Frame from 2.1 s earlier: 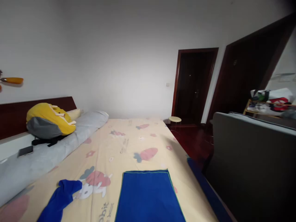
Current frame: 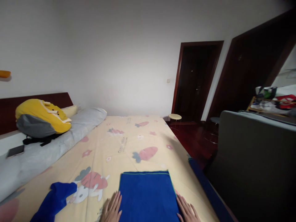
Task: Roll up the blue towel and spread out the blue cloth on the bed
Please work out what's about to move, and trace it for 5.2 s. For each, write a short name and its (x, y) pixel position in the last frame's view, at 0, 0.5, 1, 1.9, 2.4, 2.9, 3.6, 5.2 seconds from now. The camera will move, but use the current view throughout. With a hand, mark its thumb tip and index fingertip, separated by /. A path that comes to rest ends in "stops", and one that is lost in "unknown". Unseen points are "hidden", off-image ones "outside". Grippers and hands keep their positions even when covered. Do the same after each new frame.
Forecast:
blue towel with green trim: (147, 199) (147, 199) (147, 201) (147, 200) (148, 201) (148, 202) (149, 203) (148, 208)

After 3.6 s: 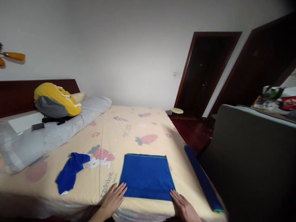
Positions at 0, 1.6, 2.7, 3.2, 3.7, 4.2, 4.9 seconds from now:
blue towel with green trim: (147, 176) (146, 180) (145, 178) (146, 178) (145, 178) (144, 182) (145, 181)
left hand: (121, 198)/(128, 188) (128, 201)/(137, 190) (117, 186)/(121, 179) (139, 199)/(146, 188) (118, 192)/(129, 183) (116, 187)/(120, 182) (121, 192)/(129, 180)
right hand: (177, 205)/(169, 194) (163, 203)/(154, 191) (176, 194)/(171, 189) (150, 199)/(144, 189) (171, 197)/(165, 187) (175, 192)/(170, 187) (168, 196)/(162, 184)

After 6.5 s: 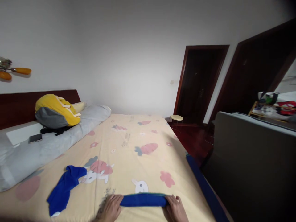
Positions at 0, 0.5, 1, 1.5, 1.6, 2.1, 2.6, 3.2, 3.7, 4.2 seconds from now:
blue towel with green trim: (144, 200) (143, 196) (141, 195) (142, 195) (143, 194) (155, 184) (161, 177) (195, 174) (196, 186) (197, 186)
blue cloth with white tag: (64, 187) (64, 187) (64, 187) (64, 187) (64, 187) (64, 187) (64, 187) (64, 187) (70, 183) (76, 178)
left hand: (115, 206)/(124, 198) (121, 200)/(130, 186) (119, 203)/(123, 189) (111, 201)/(120, 192) (112, 200)/(120, 192) unknown
right hand: (166, 204)/(163, 198) (158, 199)/(154, 185) (166, 204)/(159, 189) (171, 200)/(164, 192) (171, 197)/(166, 191) (161, 167)/(158, 162) (167, 149)/(167, 147) (207, 186)/(198, 181) outside/(206, 216) (210, 220)/(200, 207)

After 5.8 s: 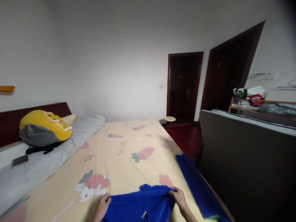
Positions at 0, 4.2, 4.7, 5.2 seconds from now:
blue cloth with white tag: (140, 207) (139, 194) (139, 186) (139, 185)
right hand: (168, 191)/(168, 192) (178, 172)/(176, 173) (173, 166)/(172, 164) (171, 173)/(172, 164)

